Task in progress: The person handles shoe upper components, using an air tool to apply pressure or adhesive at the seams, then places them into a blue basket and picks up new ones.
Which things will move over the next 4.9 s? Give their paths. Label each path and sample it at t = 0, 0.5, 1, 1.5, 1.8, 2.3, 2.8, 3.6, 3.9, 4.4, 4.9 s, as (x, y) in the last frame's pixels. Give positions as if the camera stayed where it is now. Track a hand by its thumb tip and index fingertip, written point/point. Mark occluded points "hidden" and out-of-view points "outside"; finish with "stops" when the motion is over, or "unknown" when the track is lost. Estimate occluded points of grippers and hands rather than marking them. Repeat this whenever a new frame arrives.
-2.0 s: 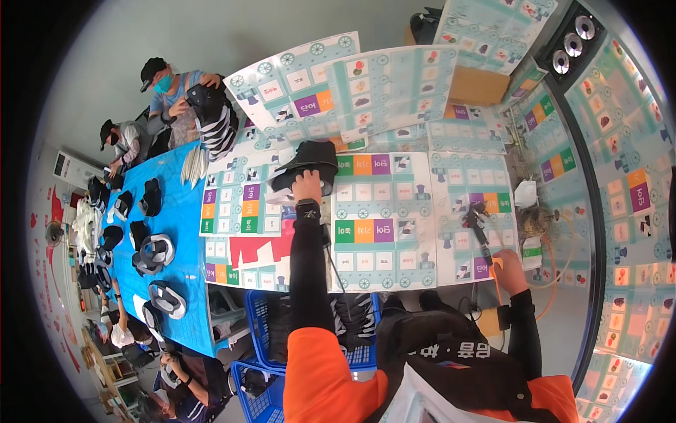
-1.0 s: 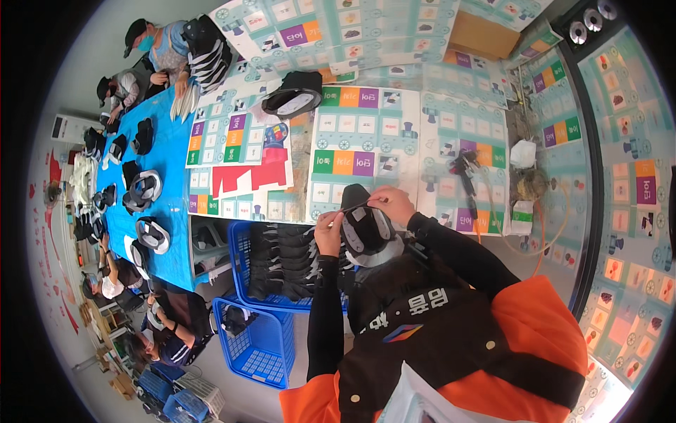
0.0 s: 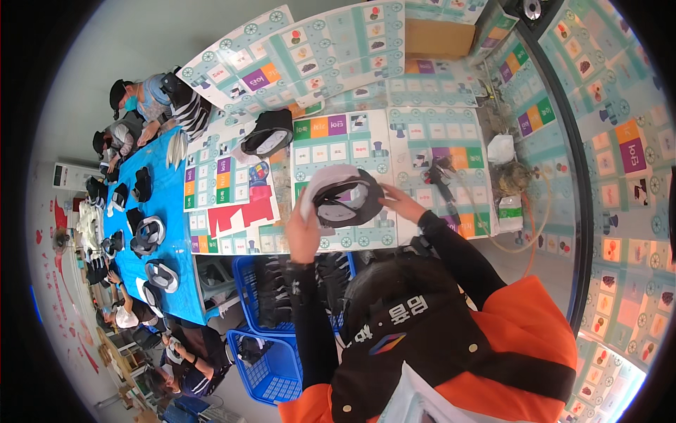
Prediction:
black shoe upper with grey lining: (342, 197) (365, 197) (366, 192) (365, 194) (365, 196) (365, 197) (364, 194) (367, 187) (350, 199) (131, 222) (131, 222)
black air spray gun with hose: (437, 174) (433, 174) (400, 203) (394, 203) (391, 201) (390, 204) (393, 205) (401, 193) (405, 200) (443, 177) (440, 177)
left hand: (315, 213)/(303, 195) (357, 208)/(349, 196) (361, 200)/(352, 202) (359, 201)/(350, 205) (358, 206)/(348, 208) (356, 206)/(347, 212) (356, 199)/(346, 203) (359, 193)/(349, 194) (349, 215)/(338, 217) (158, 263)/(149, 268) (274, 131)/(271, 125)
right hand: (384, 200)/(386, 183) (434, 191)/(440, 174) (405, 210)/(405, 214) (400, 207)/(400, 209) (395, 205)/(394, 205) (396, 211)/(397, 214) (400, 209)/(400, 213) (405, 200)/(404, 200) (412, 208)/(407, 199) (454, 187)/(452, 177) (478, 236)/(478, 227)

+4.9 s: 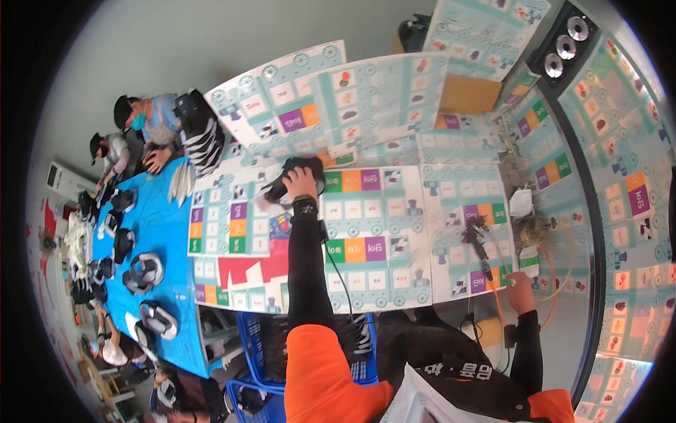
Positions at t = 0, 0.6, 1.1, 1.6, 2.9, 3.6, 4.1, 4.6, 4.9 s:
black shoe upper with grey lining: (292, 182) (361, 254) (401, 293) (404, 286) (389, 259) (397, 288) (404, 253) (406, 238) (408, 239)
black air spray gun with hose: (474, 233) (474, 233) (474, 233) (474, 233) hidden hidden hidden (470, 225) (488, 209)
left hand: (307, 176)/(305, 168) (360, 264)/(353, 257) (375, 284)/(372, 282) (377, 272)/(375, 272) (367, 303)/(335, 280) (374, 291)/(360, 287) (398, 262)/(391, 254) (417, 241)/(400, 238) (413, 246)/(399, 237)
right hand: (510, 287)/(510, 279) (426, 271)/(417, 246) (399, 260)/(397, 255) (398, 251)/(399, 248) (418, 216)/(411, 206) (465, 223)/(462, 212) (466, 231)/(465, 217) (475, 234)/(480, 223) (480, 211)/(476, 214)

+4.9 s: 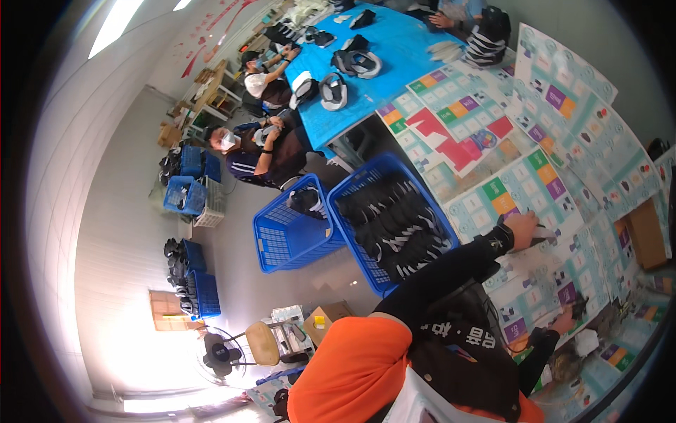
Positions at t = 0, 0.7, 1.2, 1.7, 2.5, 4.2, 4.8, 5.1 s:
black shoe upper with grey lining: (539, 233) (528, 238) (523, 233) (530, 235) stops
black air spray gun with hose: (577, 308) (515, 267) (517, 261) (531, 261) (532, 263) (532, 264) (532, 260) (532, 258)
left hand: (535, 240)/(536, 226) (519, 235)/(525, 224) (513, 237)/(520, 224) (523, 244)/(523, 228) (526, 241)/(542, 236) (526, 241)/(523, 227) (518, 239)/(524, 226) (518, 239)/(524, 225)
right hand: (572, 303)/(567, 302) (519, 276)/(518, 273) (518, 268)/(519, 264) (526, 271)/(525, 268) stops

